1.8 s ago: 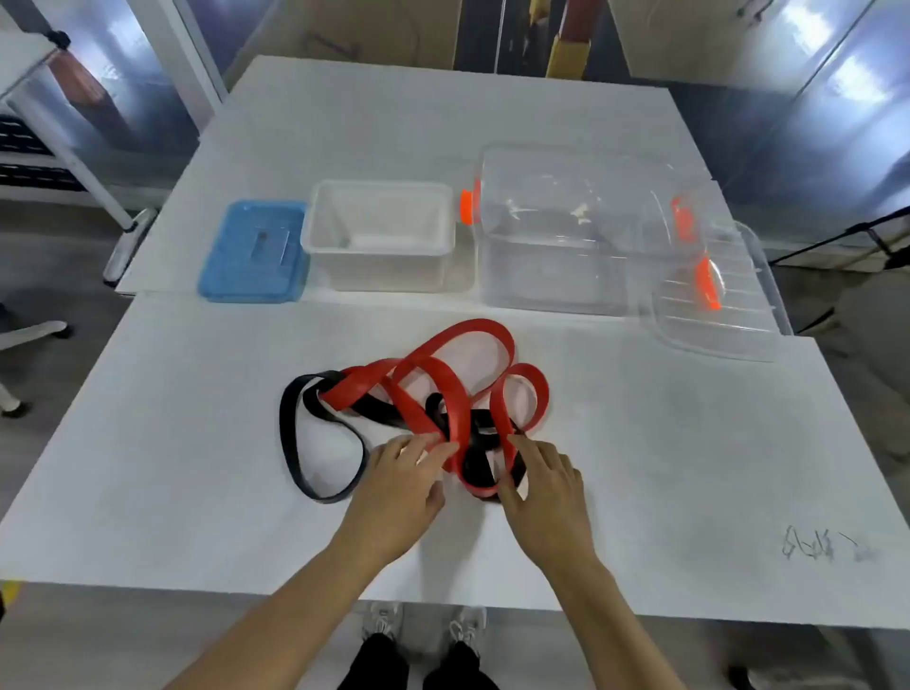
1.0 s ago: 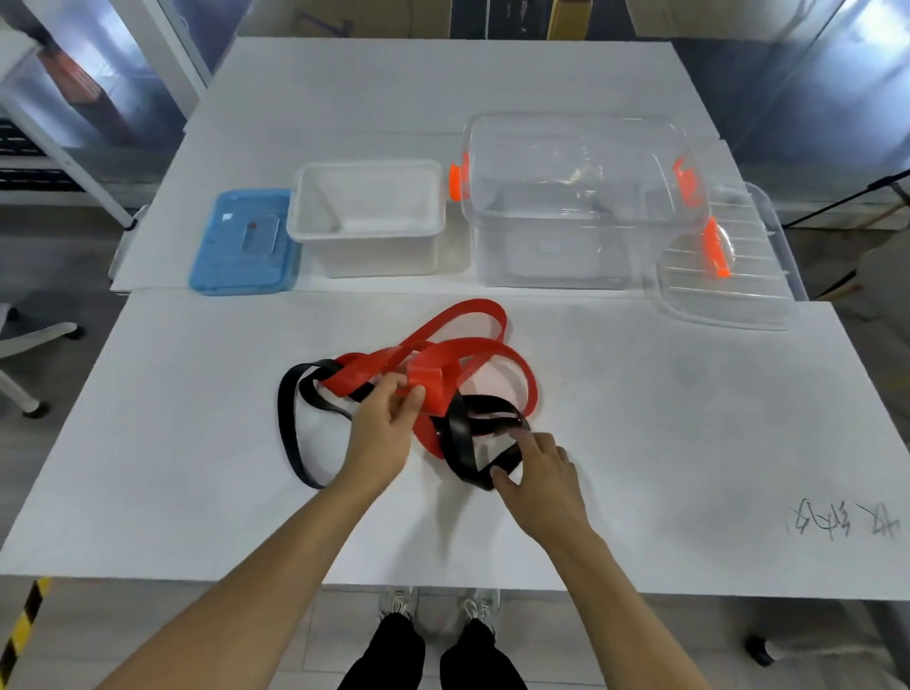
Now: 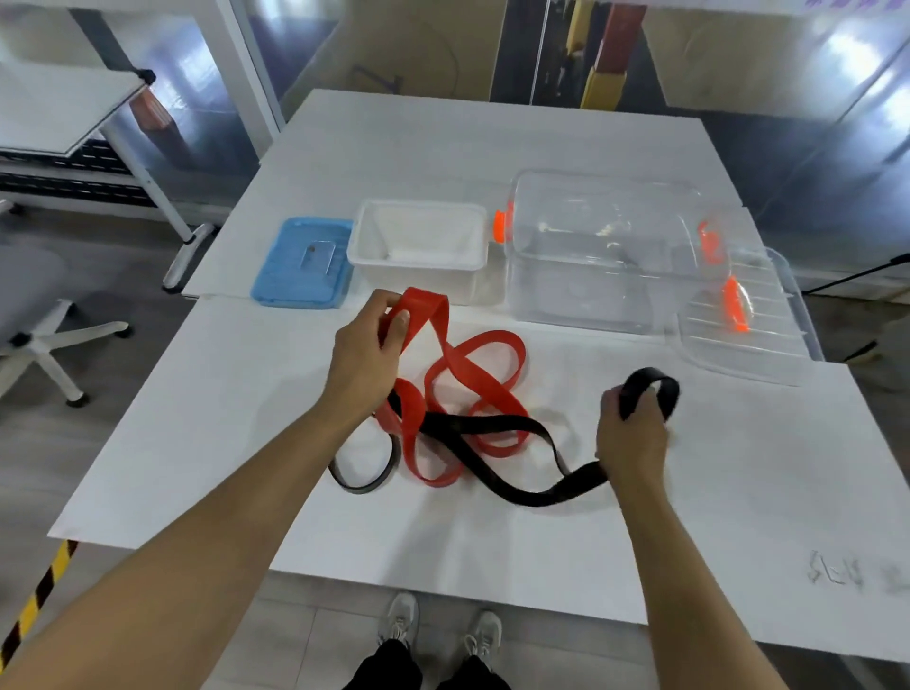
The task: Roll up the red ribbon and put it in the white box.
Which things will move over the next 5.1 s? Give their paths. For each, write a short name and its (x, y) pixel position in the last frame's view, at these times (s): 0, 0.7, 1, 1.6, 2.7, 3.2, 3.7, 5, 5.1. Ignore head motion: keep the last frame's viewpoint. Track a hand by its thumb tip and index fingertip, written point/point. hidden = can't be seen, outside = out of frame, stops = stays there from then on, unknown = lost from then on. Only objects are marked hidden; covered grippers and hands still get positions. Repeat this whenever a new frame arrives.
red ribbon: (452, 367) (413, 382) (410, 377) (429, 367) (403, 380) (388, 394) (380, 394) (387, 403) (385, 402)
black ribbon: (512, 444) (536, 426) (516, 429) (516, 413) (540, 396) (569, 381) (622, 396) (644, 394) (649, 393)
left hand: (404, 308)/(406, 306) (334, 360)/(336, 365) (328, 351)/(333, 353) (331, 286)/(332, 282) (497, 397)/(494, 397) (348, 392)/(345, 390) (267, 382)/(260, 388) (373, 424)/(371, 412) (372, 431)/(372, 421)
right hand: (611, 388)/(613, 401) (479, 427)/(472, 418) (445, 434)/(444, 396) (507, 420)/(513, 420) (514, 385)/(522, 377) (612, 365)/(614, 373) (716, 372)/(717, 377) (610, 436)/(623, 416) (586, 433)/(595, 415)

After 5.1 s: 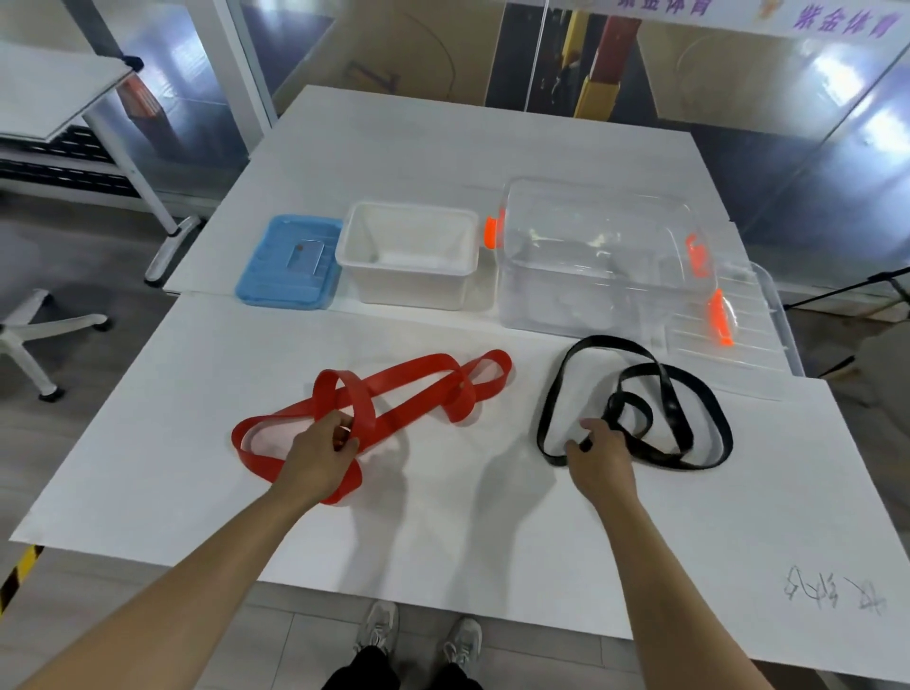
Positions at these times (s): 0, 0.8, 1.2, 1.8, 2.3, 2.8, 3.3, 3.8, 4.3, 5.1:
red ribbon: (370, 408) (359, 399) (347, 396) (343, 393) (326, 405) (331, 354) (332, 269) (310, 211) (341, 270) (342, 345)
left hand: (356, 438)/(355, 427) (332, 479)/(338, 471) (326, 459)/(335, 452) (362, 452)/(375, 444) (342, 361)/(344, 343) (315, 219)/(305, 175) outside outside outside (288, 123)/(231, 71)
right hand: (571, 444)/(581, 426) (430, 378)/(433, 359) (428, 372)/(436, 349) (418, 465)/(421, 433) (367, 385)/(354, 382) (345, 268)/(330, 291) (386, 340)/(385, 349) (366, 48)/(326, 39) (397, 266)/(428, 310) (311, 214)/(312, 197)

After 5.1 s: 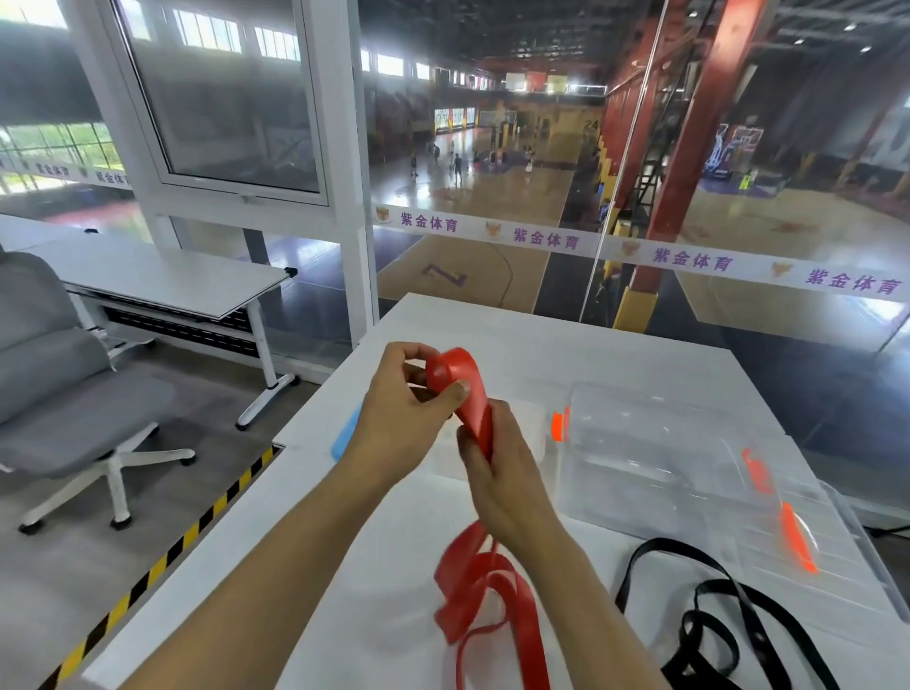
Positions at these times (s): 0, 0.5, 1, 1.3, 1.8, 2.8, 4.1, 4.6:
red ribbon: (472, 526) (511, 576) (523, 580) (526, 614) (487, 611) (488, 621) (509, 638) (504, 615)
left hand: (466, 381)/(438, 350) (500, 482)/(474, 460) (450, 464)/(447, 469) (443, 452)/(450, 452) (449, 469)/(475, 466) (481, 486)/(508, 477) (490, 522)/(492, 521) (478, 495)/(484, 491)
right hand: (462, 429)/(461, 416) (477, 473)/(485, 462) (491, 487)/(521, 494) (477, 464)/(480, 472) (461, 503)/(467, 449) (468, 519)/(482, 469) (465, 548)/(465, 490) (465, 537)/(488, 504)

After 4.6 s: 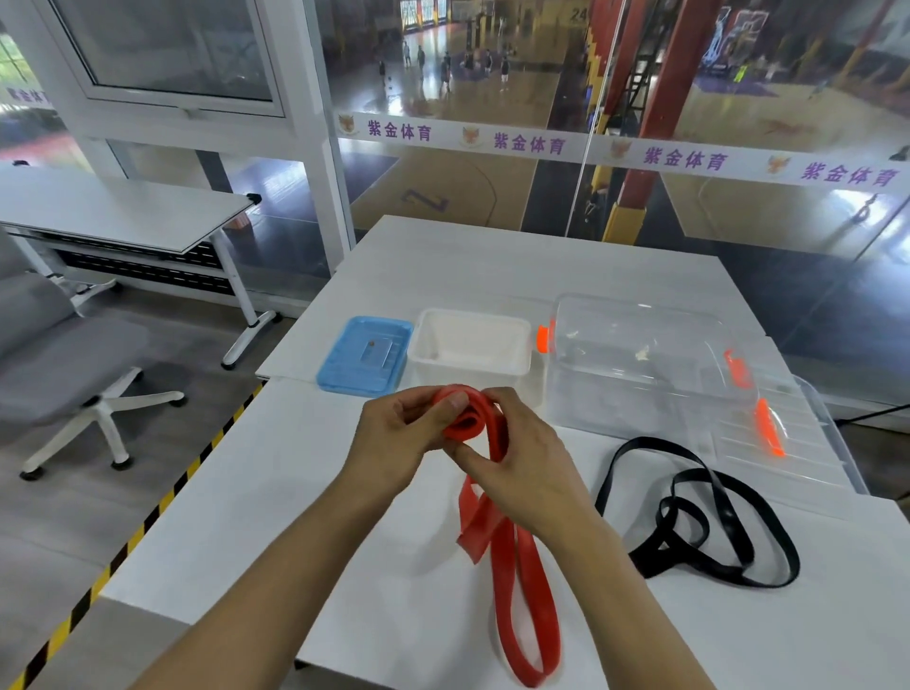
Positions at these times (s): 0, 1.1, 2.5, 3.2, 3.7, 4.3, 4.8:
red ribbon: (491, 505) (495, 513) (491, 508) (488, 516) (485, 493) (472, 457) (461, 473)
left hand: (460, 396)/(466, 392) (469, 432)/(475, 423) (466, 415)/(463, 399) (476, 443)/(480, 427) (468, 397)/(467, 376) (453, 389)/(461, 384) (464, 426)/(466, 423)
right hand: (450, 437)/(471, 406) (450, 480)/(462, 412) (451, 453)/(481, 431) (444, 499)/(449, 395) (462, 447)/(473, 408) (428, 450)/(452, 415) (419, 491)/(447, 456)

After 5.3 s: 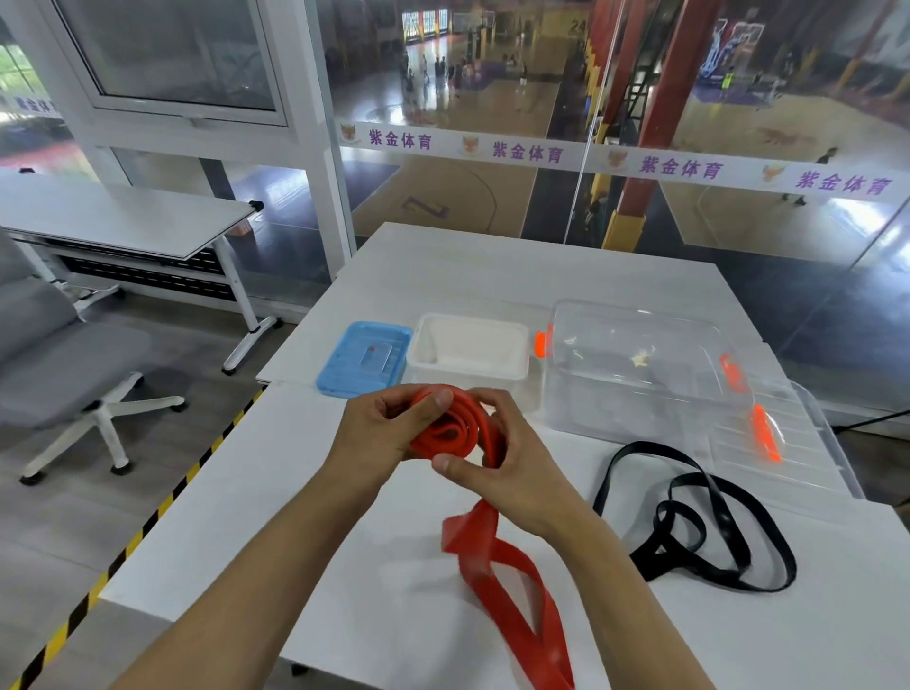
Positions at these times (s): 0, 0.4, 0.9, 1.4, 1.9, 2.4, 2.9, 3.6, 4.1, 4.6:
red ribbon: (466, 455) (473, 448) (477, 439) (456, 376) (449, 363) (449, 363) (449, 374) (460, 377) (458, 442) (457, 420)
left hand: (447, 393)/(454, 389) (460, 399)/(462, 404) (457, 394)/(454, 374) (400, 315)/(402, 303) (392, 294)/(401, 294) (405, 301)/(412, 298) (444, 321)/(442, 306) (446, 333)/(444, 326) (453, 407)/(457, 403) (440, 367)/(448, 371)
right hand: (434, 461)/(457, 404) (440, 458)/(460, 396) (462, 452)/(474, 433) (482, 431)/(481, 432) (490, 406)/(489, 430) (544, 391)/(526, 326) (427, 402)/(444, 329) (411, 393)/(474, 305) (439, 473)/(445, 382) (437, 460)/(462, 390)

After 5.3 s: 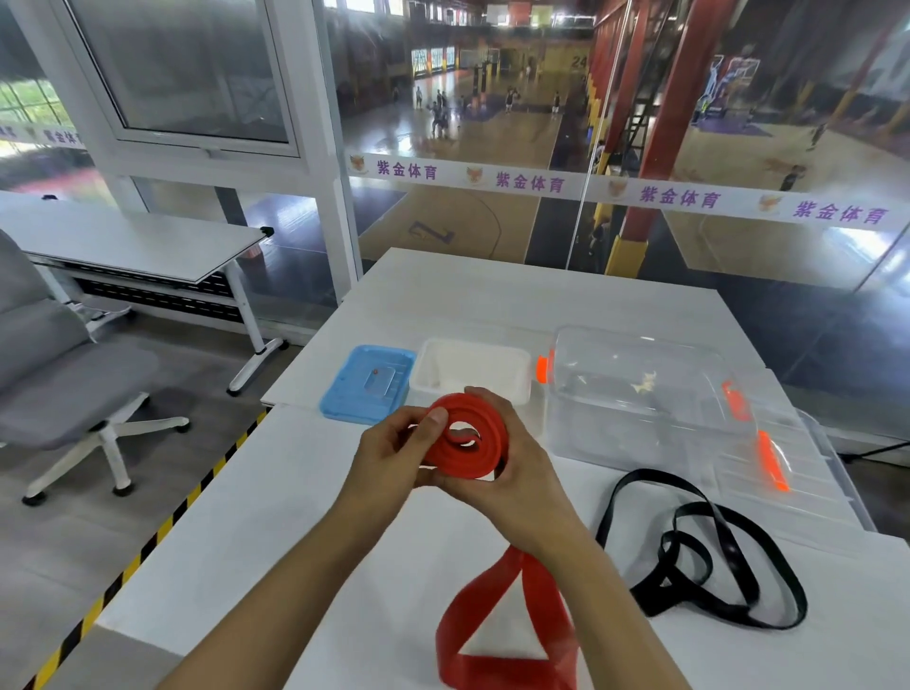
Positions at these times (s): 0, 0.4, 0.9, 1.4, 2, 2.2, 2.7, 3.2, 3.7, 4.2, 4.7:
red ribbon: (468, 448) (458, 477) (463, 453) (453, 437) (480, 438) (454, 467) (455, 461) (462, 420) (473, 455) (466, 481) (468, 437)
left hand: (440, 408)/(450, 416) (467, 446)/(467, 439) (461, 418)/(453, 406) (437, 401)/(435, 397) (471, 413)/(464, 419) (476, 431)/(472, 424) (472, 431)/(470, 417) (435, 375)/(444, 382) (457, 401)/(452, 429) (473, 438)/(480, 440) (471, 409)/(470, 396)
right hand: (434, 480)/(462, 395) (442, 523)/(445, 417) (443, 491)/(460, 422) (452, 474)/(465, 424) (453, 476)/(484, 389) (441, 504)/(455, 401) (477, 496)/(474, 440) (426, 473)/(483, 367) (460, 483)/(471, 399) (460, 515)/(452, 416) (464, 490)/(476, 414)

